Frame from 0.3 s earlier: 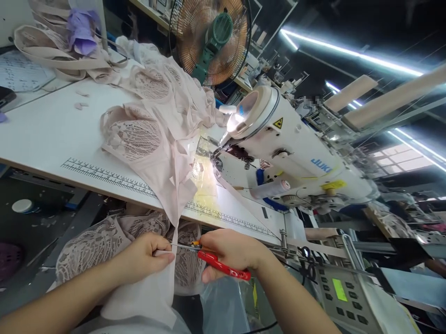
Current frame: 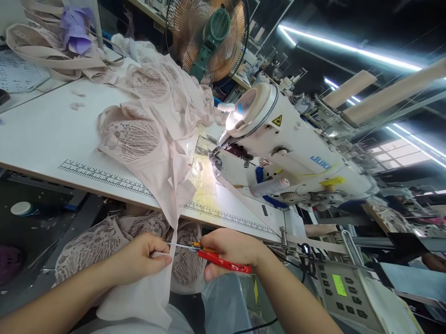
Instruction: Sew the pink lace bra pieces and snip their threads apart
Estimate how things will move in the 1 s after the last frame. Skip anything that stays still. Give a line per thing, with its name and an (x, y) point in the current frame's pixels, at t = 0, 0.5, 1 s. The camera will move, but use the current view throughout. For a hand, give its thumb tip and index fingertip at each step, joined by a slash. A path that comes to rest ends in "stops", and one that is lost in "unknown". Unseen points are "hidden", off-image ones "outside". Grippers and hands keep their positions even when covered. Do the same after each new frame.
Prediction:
scissors with red and orange handles: (203, 251) (217, 243) (226, 259)
pink lace bra piece: (141, 293) (176, 280) (195, 268)
left hand: (170, 259)/(157, 268) (196, 253)/(201, 267) (204, 250)/(206, 254)
right hand: (203, 280)/(217, 258) (211, 263)/(205, 256) (215, 258)/(224, 259)

